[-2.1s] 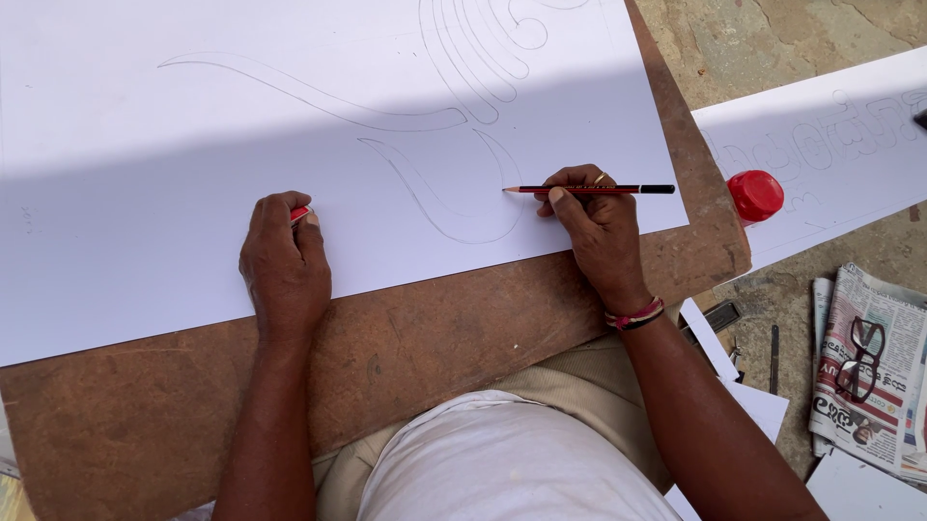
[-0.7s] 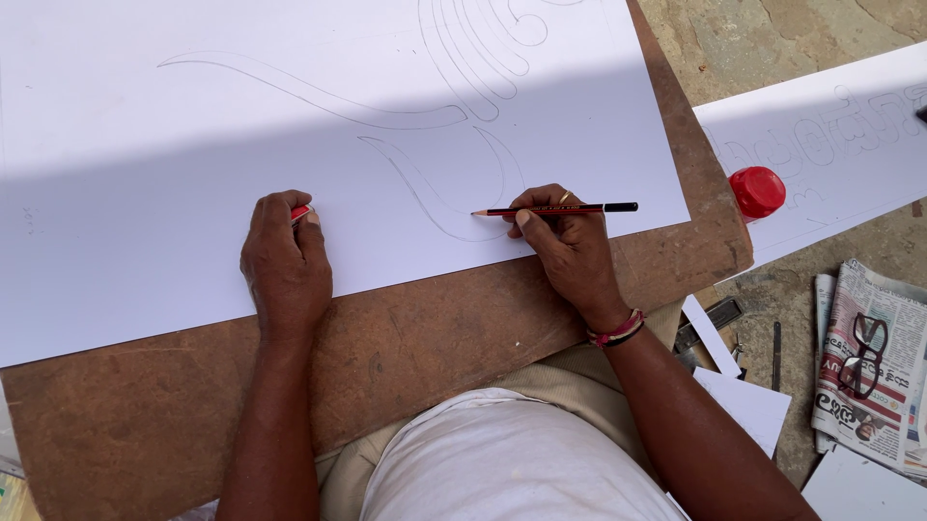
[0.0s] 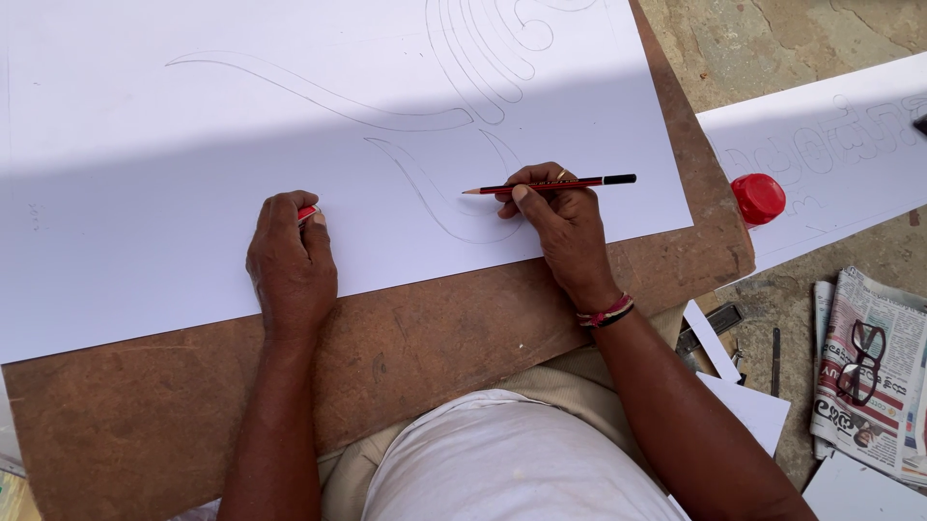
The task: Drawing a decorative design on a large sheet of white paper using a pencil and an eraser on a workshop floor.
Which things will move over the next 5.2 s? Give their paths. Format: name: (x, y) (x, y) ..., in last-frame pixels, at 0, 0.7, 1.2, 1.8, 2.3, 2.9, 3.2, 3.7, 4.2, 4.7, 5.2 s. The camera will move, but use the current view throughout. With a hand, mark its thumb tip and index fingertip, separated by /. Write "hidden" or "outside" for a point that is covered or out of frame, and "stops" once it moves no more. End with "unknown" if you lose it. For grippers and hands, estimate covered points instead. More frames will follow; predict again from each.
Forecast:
red and black pencil: (550, 185) (561, 122) (576, 131) (599, 153) (611, 166) (618, 186) (622, 199) (623, 216) (619, 229) (601, 242) (700, 178)
red and white eraser: (307, 213) (312, 213) (310, 214) (312, 214) (311, 215) (311, 215) (312, 216) (312, 215) (311, 216) (313, 215) (285, 233)
left hand: (313, 214)/(312, 204) (317, 214)/(316, 205) (317, 215)/(315, 204) (317, 215)/(317, 205) (317, 215)/(316, 207) (317, 215)/(315, 208) (317, 216)/(315, 209) (317, 216)/(315, 208) (318, 215)/(316, 207) (317, 216)/(316, 208) (283, 238)/(283, 222)
right hand: (516, 188)/(510, 186) (529, 123)/(522, 122) (547, 132)/(538, 130) (568, 152)/(560, 149) (578, 165)/(571, 162) (585, 183)/(578, 180) (588, 197)/(581, 190) (589, 213)/(582, 207) (585, 227)/(578, 220) (568, 241)/(559, 233) (658, 165)/(653, 149)

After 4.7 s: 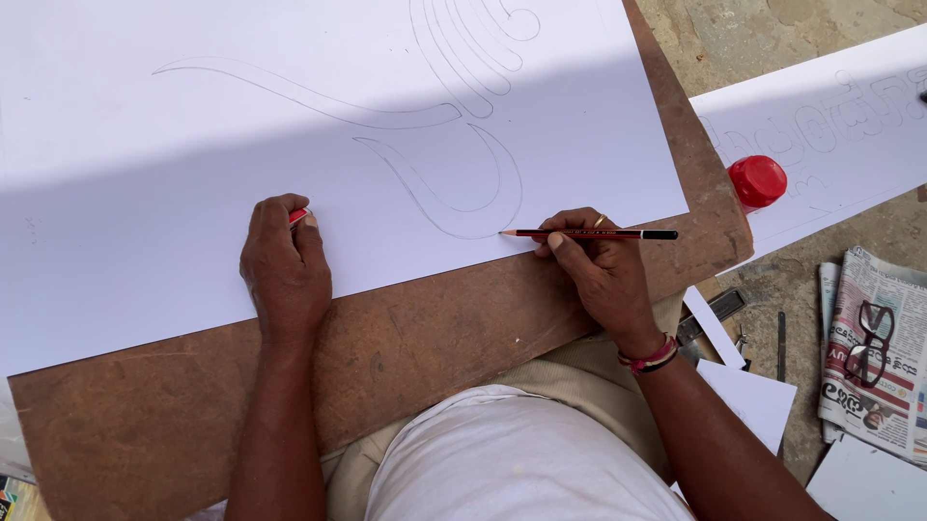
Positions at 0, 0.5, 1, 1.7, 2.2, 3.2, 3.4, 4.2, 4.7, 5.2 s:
red and black pencil: (589, 233) (687, 165) (662, 157) (709, 236) (491, 163) (435, 135) (425, 130) (425, 131) (427, 134) (439, 143)
red and white eraser: (298, 216) (270, 235) outside outside (198, 223) (182, 235) (174, 231) (186, 228) stops
large white paper sheet with pencil design: (297, 103) (297, 103) (302, 106) (305, 122) (313, 123) stops
left hand: (303, 217)/(302, 209) (269, 240)/(268, 224) (19, 336)/(13, 327) outside (199, 222)/(192, 210) (194, 230)/(192, 217) (182, 235)/(174, 211) (196, 225)/(190, 211) stops
right hand: (556, 234)/(547, 226) (644, 153)/(638, 137) (641, 148)/(642, 131) (673, 217)/(688, 214) (464, 162)/(448, 157) unknown

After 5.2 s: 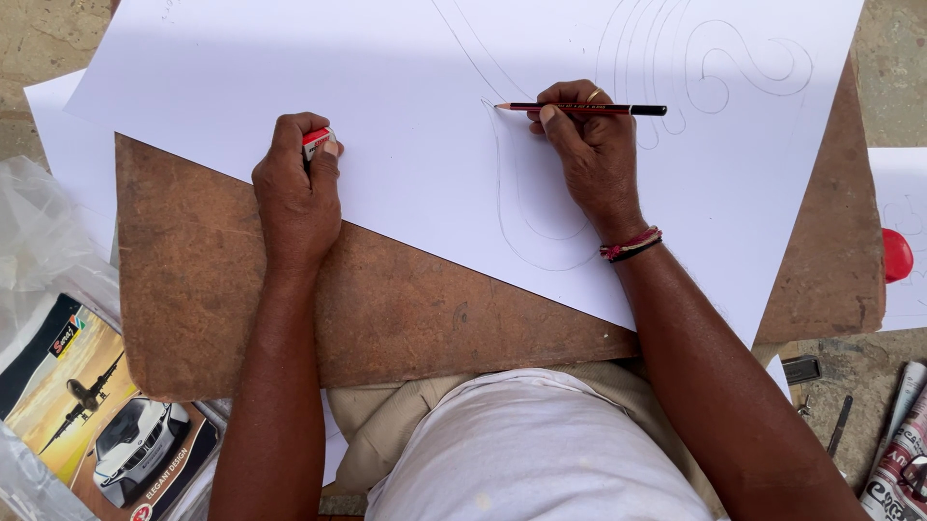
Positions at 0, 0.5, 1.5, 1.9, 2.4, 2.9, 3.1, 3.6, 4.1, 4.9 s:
red and black pencil: (581, 109) (591, 124) (601, 153) (605, 165) (607, 182) (603, 155) (606, 160) (608, 177) (613, 202) (625, 231)
right hand: (550, 108)/(539, 105) (558, 121)/(548, 119) (566, 151)/(558, 145) (568, 163)/(560, 157) (568, 177)/(562, 171) (569, 151)/(560, 146) (568, 157)/(561, 151) (570, 174)/(563, 168) (574, 200)/(568, 193) (584, 231)/(577, 223)

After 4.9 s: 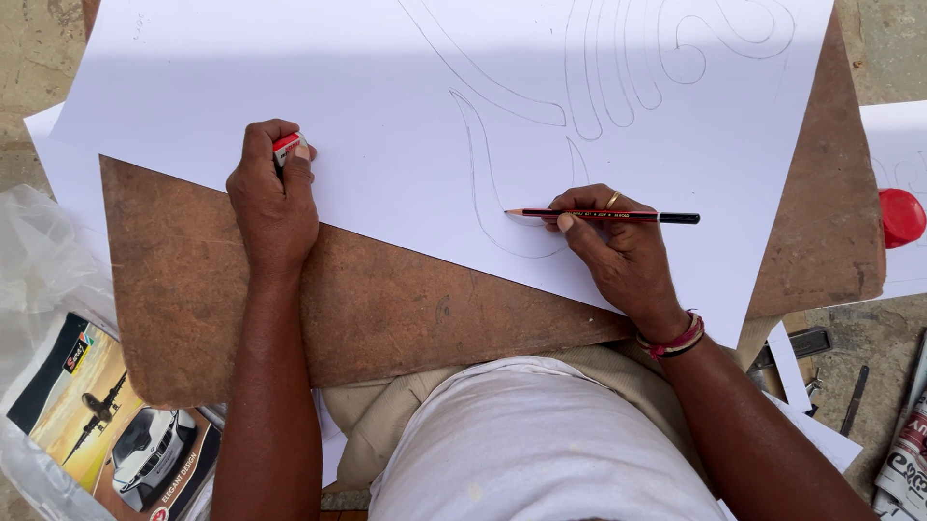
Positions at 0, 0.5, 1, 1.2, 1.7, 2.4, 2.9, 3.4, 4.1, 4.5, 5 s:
red and black pencil: (603, 214) (620, 228) (557, 100) (540, 80) (535, 83) (543, 91) (557, 117) (623, 233) (794, 330) (900, 233) outside
red and white eraser: (288, 146) (289, 146) (294, 148) (292, 147) (295, 146) (295, 145) (295, 144) (285, 135) (84, 110) (94, 219) (320, 288)
large white paper sheet with pencil design: (432, 55) (432, 55) (432, 55) (432, 55) (432, 55) (432, 55) (432, 55) (432, 55) (443, 56) (443, 70) (536, 25)
left hand: (296, 144)/(295, 134) (298, 143)/(296, 135) (300, 147)/(298, 134) (301, 146)/(298, 133) (305, 144)/(303, 132) (303, 143)/(300, 130) (304, 143)/(301, 130) (289, 134)/(286, 118) (96, 121)/(88, 118) (107, 216)/(114, 215) (321, 284)/(327, 279)
right hand: (561, 217)/(555, 209) (580, 229)/(571, 222) (525, 105)/(516, 103) (510, 85)/(500, 83) (505, 84)/(497, 81) (509, 92)/(502, 92) (523, 117)/(517, 114) (586, 225)/(574, 217) (755, 329)/(784, 291) (846, 237)/(866, 199) (895, 24)/(909, 16)

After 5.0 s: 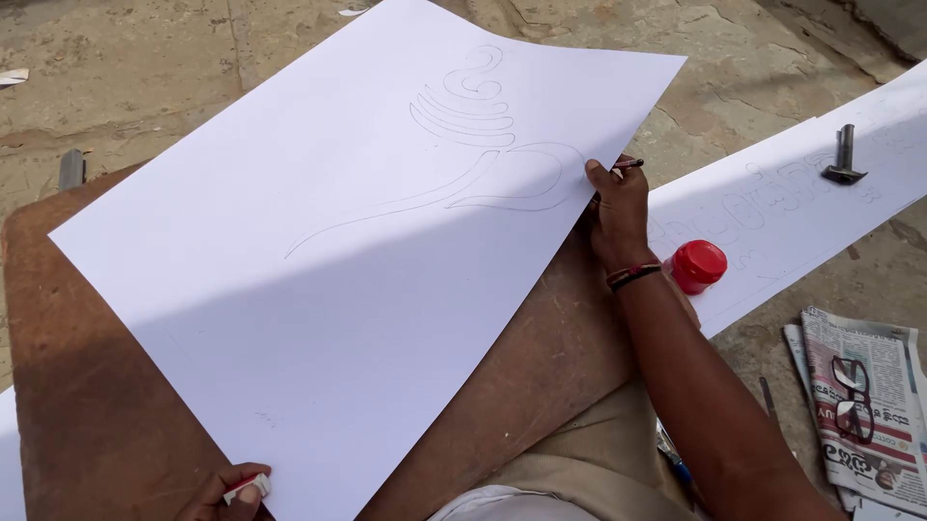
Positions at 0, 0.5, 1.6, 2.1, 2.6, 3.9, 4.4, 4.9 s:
red and black pencil: (626, 165) (581, 132) (536, 144) (542, 145) (545, 130) (585, 200) (653, 264) (628, 256)
red and white eraser: (248, 488) (389, 475) (276, 247) (274, 245) (282, 238) (122, 315) (97, 394) (110, 376)
large white paper sheet with pencil design: (374, 214) (389, 203) (384, 248) (373, 246) (373, 246) (387, 260) (378, 258) (371, 235)
left hand: (248, 483)/(255, 474) (401, 462)/(395, 467) (279, 246)/(283, 239) (275, 247)/(281, 239) (281, 238)/(285, 231) (142, 303)/(136, 295) (118, 374)/(118, 369) (139, 351)/(138, 351)
right hand: (599, 159)/(608, 151) (550, 136)/(550, 126) (518, 147)/(526, 128) (534, 152)/(534, 130) (533, 144)/(532, 120) (565, 212)/(572, 190) (623, 277)/(631, 249) (608, 259)/(612, 239)

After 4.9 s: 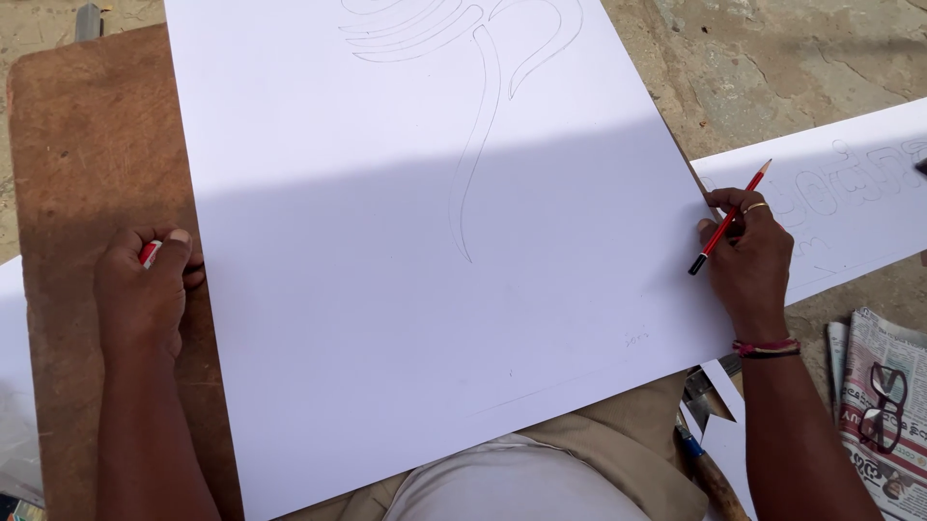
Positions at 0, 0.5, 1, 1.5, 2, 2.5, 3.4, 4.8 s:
red and black pencil: (730, 217) (674, 114) (560, 72) (550, 79) (551, 80) (562, 73) (592, 88) (573, 133)
red and white eraser: (151, 253) (175, 232) (258, 228) (264, 229) stops
large white paper sheet with pencil design: (442, 145) (424, 111) (430, 120) stops
left hand: (181, 233)/(180, 233) (206, 220)/(196, 224) (283, 222)/(274, 220) (287, 223)/(278, 219) stops
right hand: (705, 217)/(716, 194) (642, 108)/(644, 87) (548, 68)/(545, 70) (540, 77)/(536, 74) (540, 79)/(535, 73) (550, 72)/(545, 69) (581, 85)/(577, 83) (565, 128)/(556, 127)

